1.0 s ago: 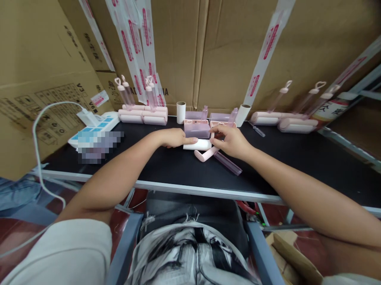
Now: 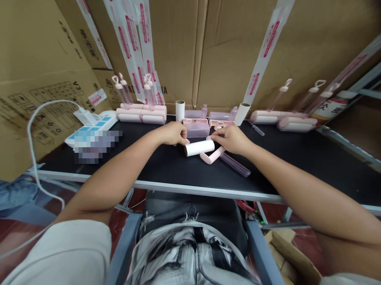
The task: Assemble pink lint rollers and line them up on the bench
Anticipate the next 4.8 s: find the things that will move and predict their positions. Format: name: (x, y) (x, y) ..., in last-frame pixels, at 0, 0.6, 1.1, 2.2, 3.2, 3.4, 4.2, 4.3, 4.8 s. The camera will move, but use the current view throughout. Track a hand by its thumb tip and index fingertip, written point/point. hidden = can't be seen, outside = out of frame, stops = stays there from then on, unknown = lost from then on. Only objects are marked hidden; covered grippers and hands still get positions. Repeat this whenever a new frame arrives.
white adhesive roll: (200, 147) (203, 147) (175, 121) (176, 116) stops
pink roller frame: (213, 155) (213, 155) (213, 155) (213, 155) (202, 129) (202, 123) (201, 132) (202, 136) (203, 138)
clear purple handle: (235, 165) (235, 165) (235, 165) (235, 165) (217, 133) (218, 130) (190, 162) (190, 165) (195, 161)
pink round end cap: (210, 139) (209, 141) (208, 143) (206, 143) hidden hidden (198, 145) stops
left hand: (188, 144)/(184, 142) (206, 154)/(206, 143) (175, 125)/(174, 111) (201, 145)/(196, 150) (213, 129)/(215, 123) (214, 118)/(216, 122) (194, 130)/(194, 130) (194, 133)/(194, 134) (194, 136)/(194, 132)
right hand: (211, 137)/(210, 142) (219, 134)/(217, 138) (218, 137)/(223, 141) (217, 148)/(233, 150) (211, 139)/(214, 135) (210, 139)/(213, 132) (192, 169)/(192, 164) (194, 171)/(194, 166) (198, 168)/(195, 163)

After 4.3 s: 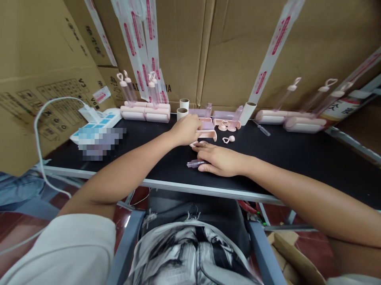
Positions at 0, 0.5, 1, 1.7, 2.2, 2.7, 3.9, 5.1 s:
clear purple handle: (195, 164) (199, 160) (214, 135) (217, 128) (196, 124) (193, 127) (191, 128) (194, 127)
pink heart-shaped hook: (229, 139) (229, 139) hidden hidden (226, 140) (226, 129) (203, 138) (203, 138)
left hand: (198, 132)/(198, 132) (198, 135)/(198, 131) (193, 144)/(189, 139) (217, 138)/(219, 126) (195, 135)/(194, 127) (196, 137)/(190, 132) (198, 132)/(192, 121) (203, 113)/(196, 98)
right hand: (197, 170)/(197, 165) (202, 167)/(199, 162) (212, 139)/(215, 141) (215, 132)/(213, 133) (227, 142)/(220, 138) (223, 132)/(229, 133) (208, 146)/(212, 137) (240, 113)/(244, 113)

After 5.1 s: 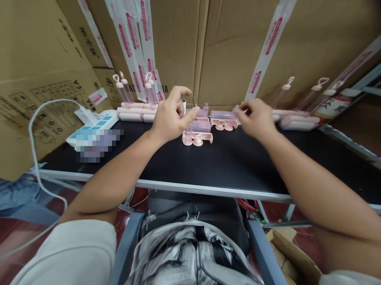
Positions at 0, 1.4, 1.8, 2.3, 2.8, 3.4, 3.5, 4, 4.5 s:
clear purple roller cover: (299, 124) hidden (241, 123) (243, 117) (233, 131) stops
pink roller frame: (301, 119) hidden (251, 107) (283, 90) (297, 85) (278, 87) (267, 91) (228, 99) (227, 105)
white adhesive roll: hidden hidden (245, 116) (273, 101) (283, 96) (260, 101) (248, 101) (210, 111) (206, 111)
clear purple handle: (317, 104) hidden (279, 86) (330, 74) (347, 72) (307, 81) (292, 87) (251, 107) (268, 101)
pink heart-shaped hook: (333, 89) hidden (307, 66) (366, 57) outside (333, 72) (312, 78) hidden hidden
left hand: (199, 114)/(192, 99) (216, 140)/(216, 137) (240, 126)/(240, 102) (239, 118)/(247, 99) (241, 128)/(253, 121) (258, 120)/(255, 100) (261, 109)/(252, 91) (232, 118)/(220, 103) (233, 110)/(218, 113)

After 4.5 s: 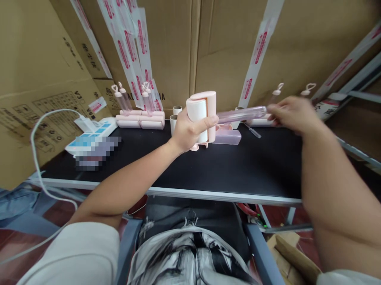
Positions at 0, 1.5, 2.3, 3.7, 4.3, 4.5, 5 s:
pink roller frame: (210, 116) (221, 157) (229, 146) hidden (244, 104) (245, 132) (232, 143)
white adhesive roll: (198, 119) (223, 144) (212, 133) (213, 150) stops
clear purple handle: (241, 115) (239, 169) (240, 163) (248, 127) (322, 86) (263, 118) (245, 130)
left hand: (223, 117)/(211, 120) (234, 160)/(231, 145) (228, 136)/(216, 128) unknown
right hand: (264, 108)/(269, 111) (235, 152)/(232, 136) (232, 141)/(233, 133) (238, 138)/(231, 132) (306, 90)/(306, 97) (254, 119)/(269, 120) (236, 142)/(246, 138)

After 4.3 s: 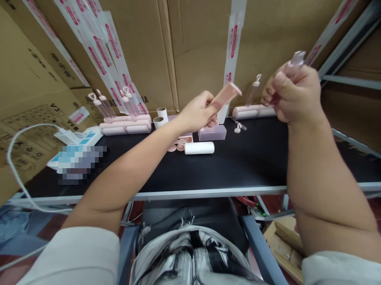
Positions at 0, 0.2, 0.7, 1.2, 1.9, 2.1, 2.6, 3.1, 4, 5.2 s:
pink roller frame: (221, 101) (228, 127) (219, 139) (220, 139) (209, 140) stops
white adhesive roll: (199, 148) (199, 148) (199, 148) (199, 148) (203, 149) (203, 148) (198, 126) (197, 127) (180, 112) (248, 126)
clear purple handle: (287, 77) (242, 112) (229, 125) (238, 122) stops
pink round end cap: hidden hidden hidden hidden hidden hidden (220, 128) (221, 127) (214, 147) (218, 144)
pink round end cap: hidden hidden hidden hidden hidden hidden (181, 122) (182, 124) (166, 113) hidden
left hand: (221, 105)/(217, 109) (227, 127)/(215, 130) (217, 139)/(215, 131) (213, 138)/(210, 138) (194, 155)/(201, 145) (195, 151)/(196, 141) (193, 122)/(180, 118) (193, 129)/(181, 117) (176, 113)/(165, 108) (217, 156)/(211, 152)
right hand: (270, 82)/(276, 89) (233, 114)/(248, 113) (221, 138)/(231, 133) (226, 123)/(237, 123) (233, 110)/(238, 102) (220, 137)/(211, 129) (219, 130)/(208, 125) (220, 127)/(209, 121) (217, 148)/(221, 150) (256, 120)/(258, 111)

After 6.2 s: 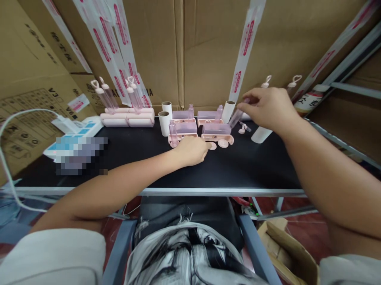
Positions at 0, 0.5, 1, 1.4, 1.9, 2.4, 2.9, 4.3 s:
white adhesive roll: (261, 134) (261, 134) (261, 134) (261, 134) (261, 134) (261, 134) (249, 129) (239, 126)
clear purple handle: (228, 128) (215, 133) stops
pink heart-shaped hook: (243, 129) (243, 129) (242, 130) (231, 128) (225, 138) hidden hidden hidden
left hand: (204, 149)/(207, 150) (207, 153)/(204, 153) (206, 154)/(205, 155) (206, 153)/(209, 152) (207, 154)/(206, 154) (206, 153)/(205, 155) (206, 154)/(204, 156) (171, 106)/(171, 98)

